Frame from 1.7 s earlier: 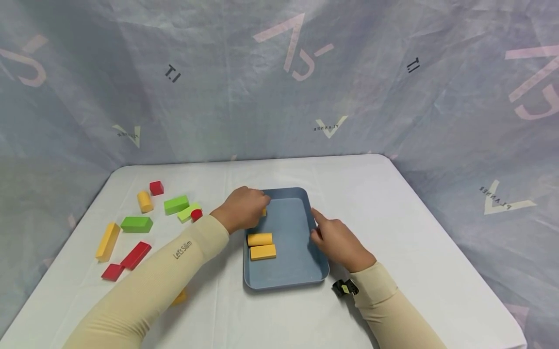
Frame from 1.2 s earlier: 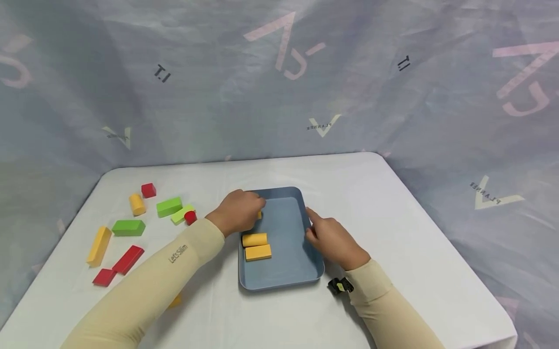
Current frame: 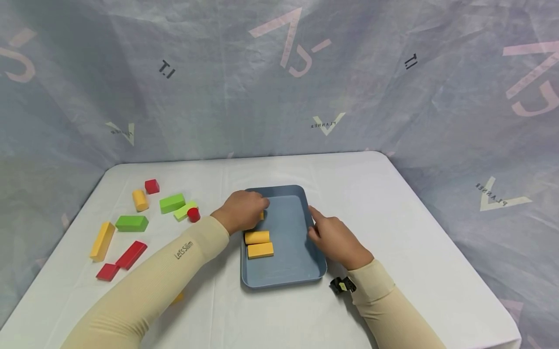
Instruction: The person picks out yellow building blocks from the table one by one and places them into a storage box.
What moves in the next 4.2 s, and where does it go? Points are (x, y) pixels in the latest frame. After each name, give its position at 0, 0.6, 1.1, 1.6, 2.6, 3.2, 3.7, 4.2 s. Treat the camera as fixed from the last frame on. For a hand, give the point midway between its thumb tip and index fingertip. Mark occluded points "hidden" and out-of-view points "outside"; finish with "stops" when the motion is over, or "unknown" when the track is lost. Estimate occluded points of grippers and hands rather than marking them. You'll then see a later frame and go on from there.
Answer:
left hand: (262, 211) (262, 214) (261, 208) (248, 202) (217, 196) (199, 195) (188, 194) (176, 198)

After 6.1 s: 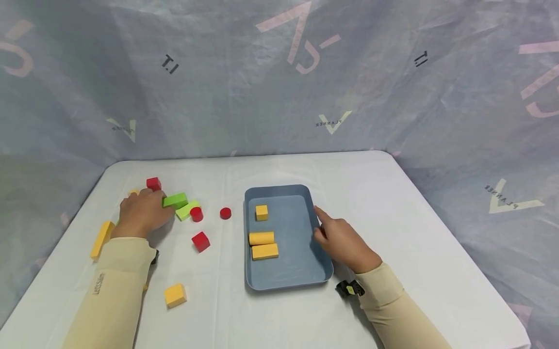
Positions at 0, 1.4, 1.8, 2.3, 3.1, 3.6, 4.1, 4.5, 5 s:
yellow cylinder block: (136, 196) (126, 201) hidden hidden (145, 187) (154, 188) (163, 185) (172, 184) (185, 184)
left hand: (166, 206) (149, 216) (147, 210) (145, 198) (145, 189) (152, 190) (159, 187) (168, 187) (181, 186)

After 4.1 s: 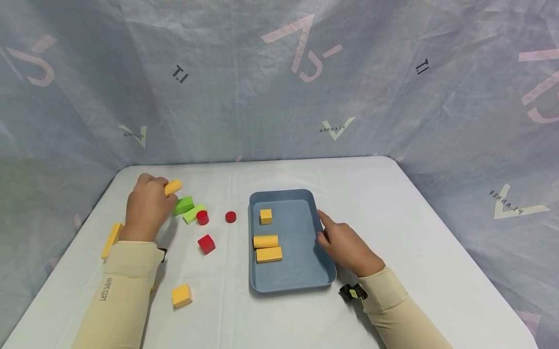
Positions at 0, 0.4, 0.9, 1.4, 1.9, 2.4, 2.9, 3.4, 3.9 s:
yellow cylinder block: (171, 188) (180, 186) (192, 187) (201, 188) (213, 194) (222, 197) (232, 200) (241, 206) (249, 213)
left hand: (168, 190) (176, 190) (189, 190) (198, 191) (211, 197) (221, 198) (231, 202) (239, 207) (247, 213)

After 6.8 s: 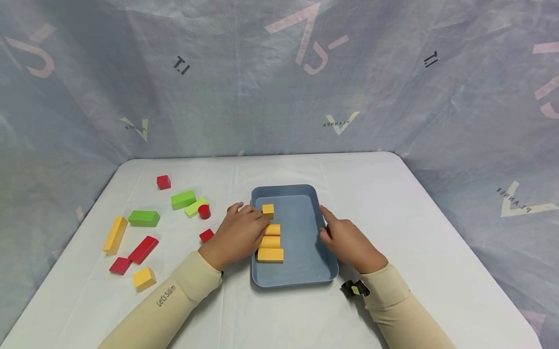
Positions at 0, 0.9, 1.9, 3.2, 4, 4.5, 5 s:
left hand: (268, 228) (255, 215) (214, 193) (156, 191) (125, 204) (115, 219) (112, 223)

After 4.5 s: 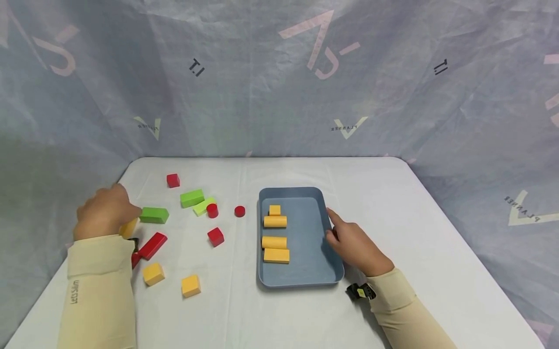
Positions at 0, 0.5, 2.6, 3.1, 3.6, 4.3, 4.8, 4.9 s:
long yellow bar block: (128, 231) (128, 231) (127, 233) (127, 233) (127, 233) (130, 220) (147, 198) (151, 196)
left hand: (128, 215) (125, 219) (128, 229) (127, 229) (127, 230) (128, 216) (146, 209) (149, 208)

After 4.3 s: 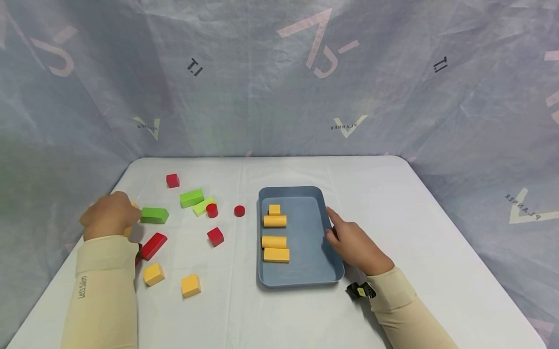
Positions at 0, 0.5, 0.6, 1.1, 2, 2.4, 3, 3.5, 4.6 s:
long yellow bar block: (130, 220) (146, 198) (150, 196) (158, 189) (174, 182) (185, 186) (229, 190) (249, 196) (265, 211)
left hand: (128, 217) (146, 210) (149, 208) (160, 195) (174, 187) (180, 187) (222, 191) (241, 197) (256, 209)

